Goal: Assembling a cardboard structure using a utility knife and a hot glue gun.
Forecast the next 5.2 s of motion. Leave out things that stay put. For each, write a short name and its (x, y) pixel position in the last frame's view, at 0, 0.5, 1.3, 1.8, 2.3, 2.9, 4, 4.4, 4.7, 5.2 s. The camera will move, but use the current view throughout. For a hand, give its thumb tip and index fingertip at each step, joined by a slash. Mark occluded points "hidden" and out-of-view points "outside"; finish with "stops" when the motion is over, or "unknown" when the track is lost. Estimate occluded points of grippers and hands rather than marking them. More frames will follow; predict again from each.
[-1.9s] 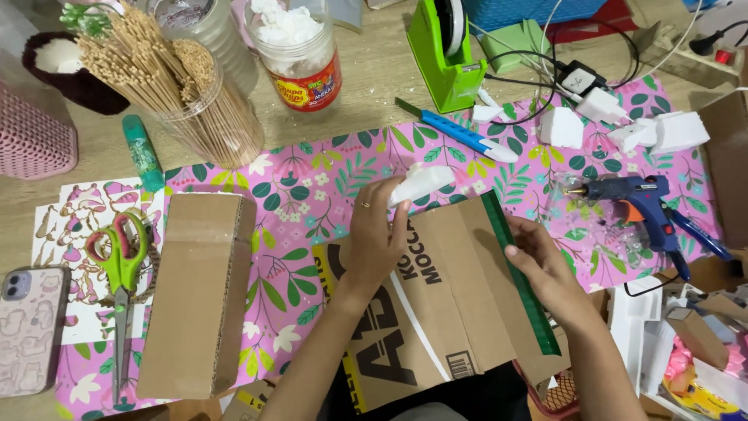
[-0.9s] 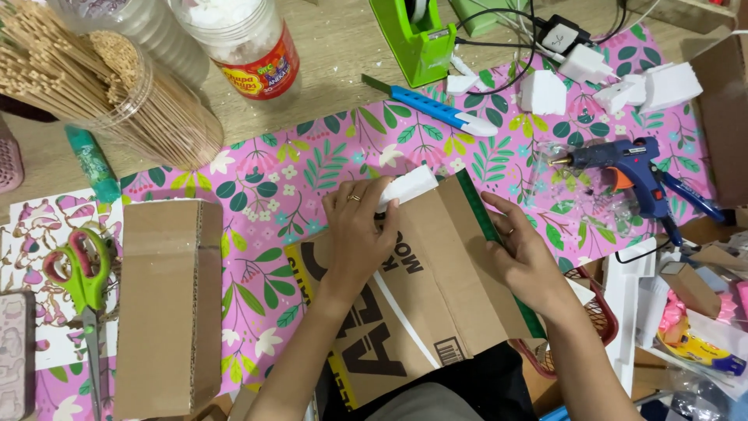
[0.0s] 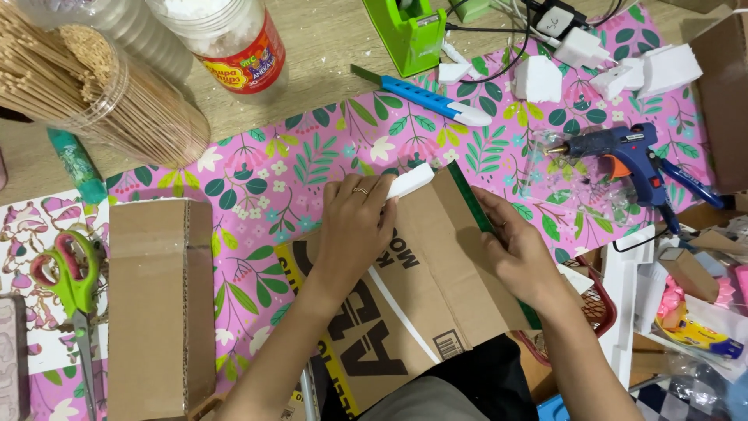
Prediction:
printed cardboard sheet: (409, 287) (405, 288) (388, 297) (393, 302) (432, 267) (436, 254) (446, 201) (447, 206) (456, 221) (457, 222)
white foam piece: (409, 181) (415, 182) (413, 183) (413, 182) (371, 184) (368, 190) (368, 182) (365, 179) (369, 182) (373, 181)
left hand: (394, 195)/(394, 178) (395, 196)/(397, 180) (400, 197)/(400, 180) (397, 194)/(400, 178) (386, 211)/(347, 172) (361, 202)/(359, 188) (366, 203)/(349, 203) (360, 205)/(365, 174) (366, 209)/(372, 179) (372, 211)/(373, 153)
right hand: (488, 238)/(475, 188) (482, 248)/(465, 196) (427, 245)/(429, 177) (432, 243)/(435, 179) (483, 236)/(478, 196) (403, 365)/(396, 304) (475, 251)/(488, 256) (476, 216)/(498, 226) (478, 221)/(492, 232) (478, 216)/(492, 223)

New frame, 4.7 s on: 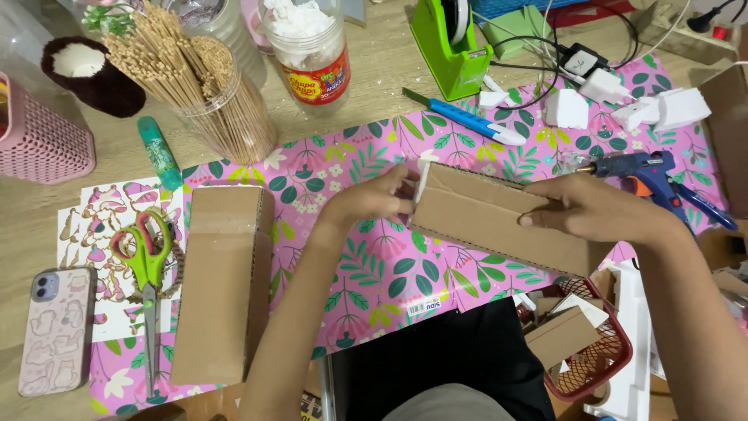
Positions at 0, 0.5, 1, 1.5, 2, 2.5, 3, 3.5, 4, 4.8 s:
printed cardboard sheet: (505, 219) (507, 220) (504, 210) (493, 244) (442, 251) (454, 243) (463, 259) (477, 255) (462, 258) (458, 264)
white foam piece: (421, 185) (425, 185) (422, 182) (426, 177) (447, 170) (471, 162) (466, 176) (476, 177) (476, 172) hidden
left hand: (419, 208)/(421, 185) (423, 210)/(425, 161) (404, 198)/(416, 182) (408, 204)/(411, 188) (478, 192)/(425, 153) (463, 187)/(427, 149) (431, 199)/(410, 187) (476, 203)/(441, 163) (494, 221)/(465, 174) (488, 218)/(466, 174)
right hand: (525, 220)/(537, 231) (523, 217)/(535, 224) (527, 213)/(523, 195) (510, 245)/(519, 250) (457, 265)/(469, 265) (476, 246)/(476, 227) (474, 227)/(487, 203) (489, 229)/(494, 209) (511, 225)/(523, 213) (703, 206)/(693, 193)

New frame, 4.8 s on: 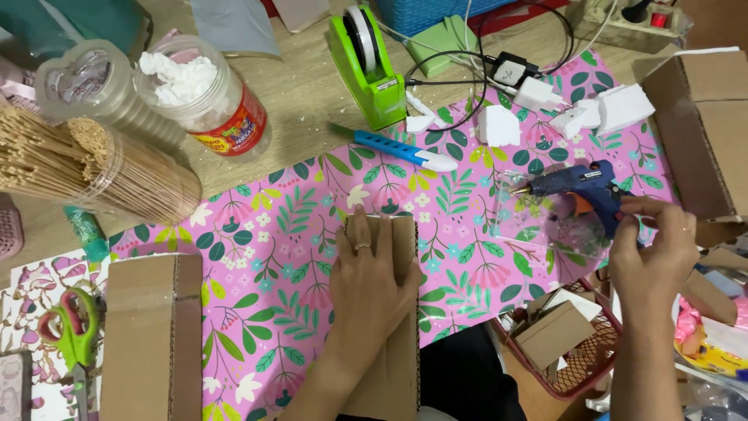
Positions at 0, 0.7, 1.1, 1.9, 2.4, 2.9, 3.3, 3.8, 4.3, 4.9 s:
blue hot glue gun: (582, 187) (595, 180) (628, 218) (482, 249) (489, 258) (490, 277) (488, 284) (481, 281) (523, 255) (580, 210)
left hand: (412, 261)/(383, 217) (412, 261)/(386, 220) (407, 262)/(384, 220) (411, 266)/(387, 223) (412, 267)/(387, 223) (409, 273)/(385, 221) stops
right hand: (637, 225)/(626, 212) (605, 211)/(630, 190) (601, 255)/(603, 243) (484, 282)/(478, 287) (488, 297)/(488, 306) (483, 304)/(481, 311) (481, 313)/(486, 322) (491, 317)/(497, 332) (533, 291)/(545, 294) (579, 232)/(616, 214)

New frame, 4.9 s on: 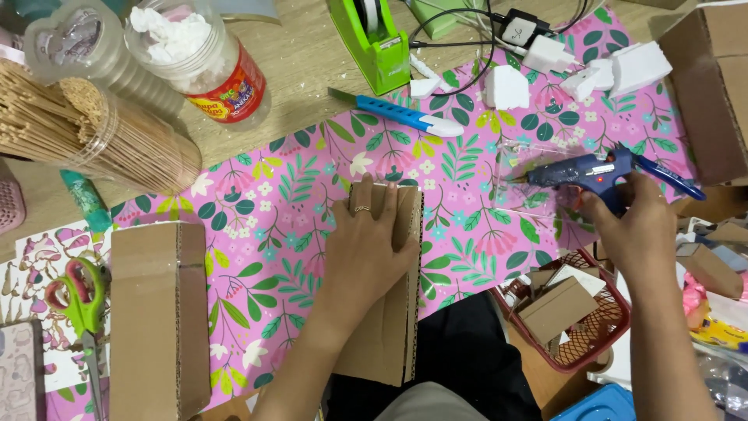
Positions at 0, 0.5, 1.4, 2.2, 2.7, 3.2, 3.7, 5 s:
left hand: (414, 239)/(389, 185) (412, 239)/(390, 187) (414, 237)/(411, 192) (414, 233)/(418, 198) (402, 241)/(416, 202) (419, 263)/(411, 200) (418, 263)/(409, 201) (424, 260)/(412, 202)
right hand: (585, 196)/(624, 177) (509, 223)/(489, 199) (456, 214)/(428, 201) (421, 275)/(429, 210) (414, 273)/(424, 217) (418, 270)/(425, 222) (412, 325)/(425, 267) (431, 312)/(422, 277)

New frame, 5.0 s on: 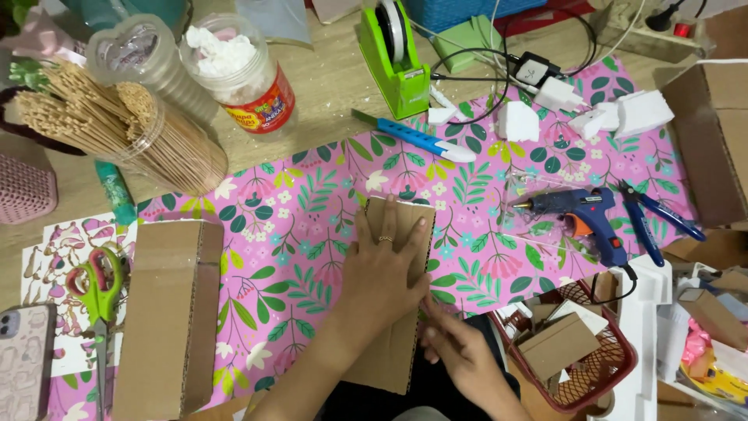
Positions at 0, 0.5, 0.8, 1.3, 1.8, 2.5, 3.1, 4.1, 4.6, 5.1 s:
translucent glue stick: hidden hidden hidden hidden hidden hidden hidden (1, 132) outside (695, 352)
left hand: (430, 277)/(423, 222) (425, 274)/(420, 222) (423, 273)/(408, 224) (134, 348)/(153, 297) (59, 332)/(73, 292) outside (8, 247)/(13, 227) outside/(3, 224) unknown
right hand: (433, 330)/(427, 295) (447, 249)/(427, 216) (451, 222)/(431, 227) (336, 204)/(320, 194) (274, 214)/(261, 209) (99, 166)/(75, 164) outside outside outside (589, 255)/(613, 243)

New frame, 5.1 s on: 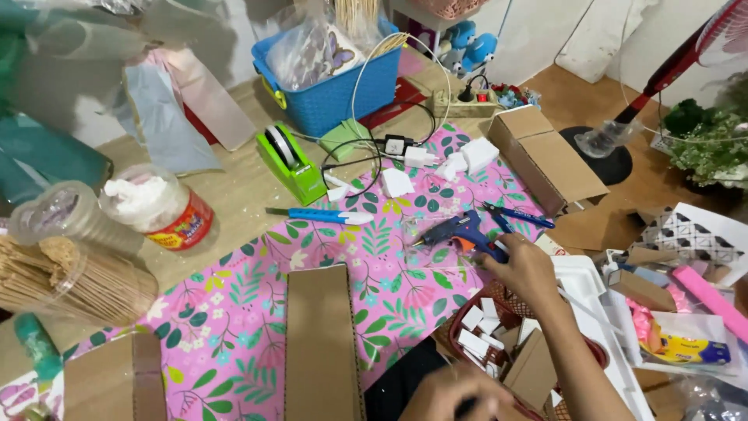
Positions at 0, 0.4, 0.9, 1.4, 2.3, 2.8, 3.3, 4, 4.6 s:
blue hot glue gun: (459, 232) (476, 240) (469, 261) (483, 278) (488, 281) (491, 282) (515, 290) (453, 324) (433, 382)
translucent glue stick: (581, 306) (575, 316) (566, 331) (617, 309) (620, 310) (623, 306) (591, 314) (554, 323) (514, 319)
right hand: (482, 259)/(497, 244) (491, 283)/(505, 279) (571, 303)/(578, 294) (552, 297)/(548, 287) (551, 305)/(573, 288) (553, 301)/(577, 288) (507, 328)/(506, 320) (446, 347)/(437, 340) (445, 395)/(448, 399)

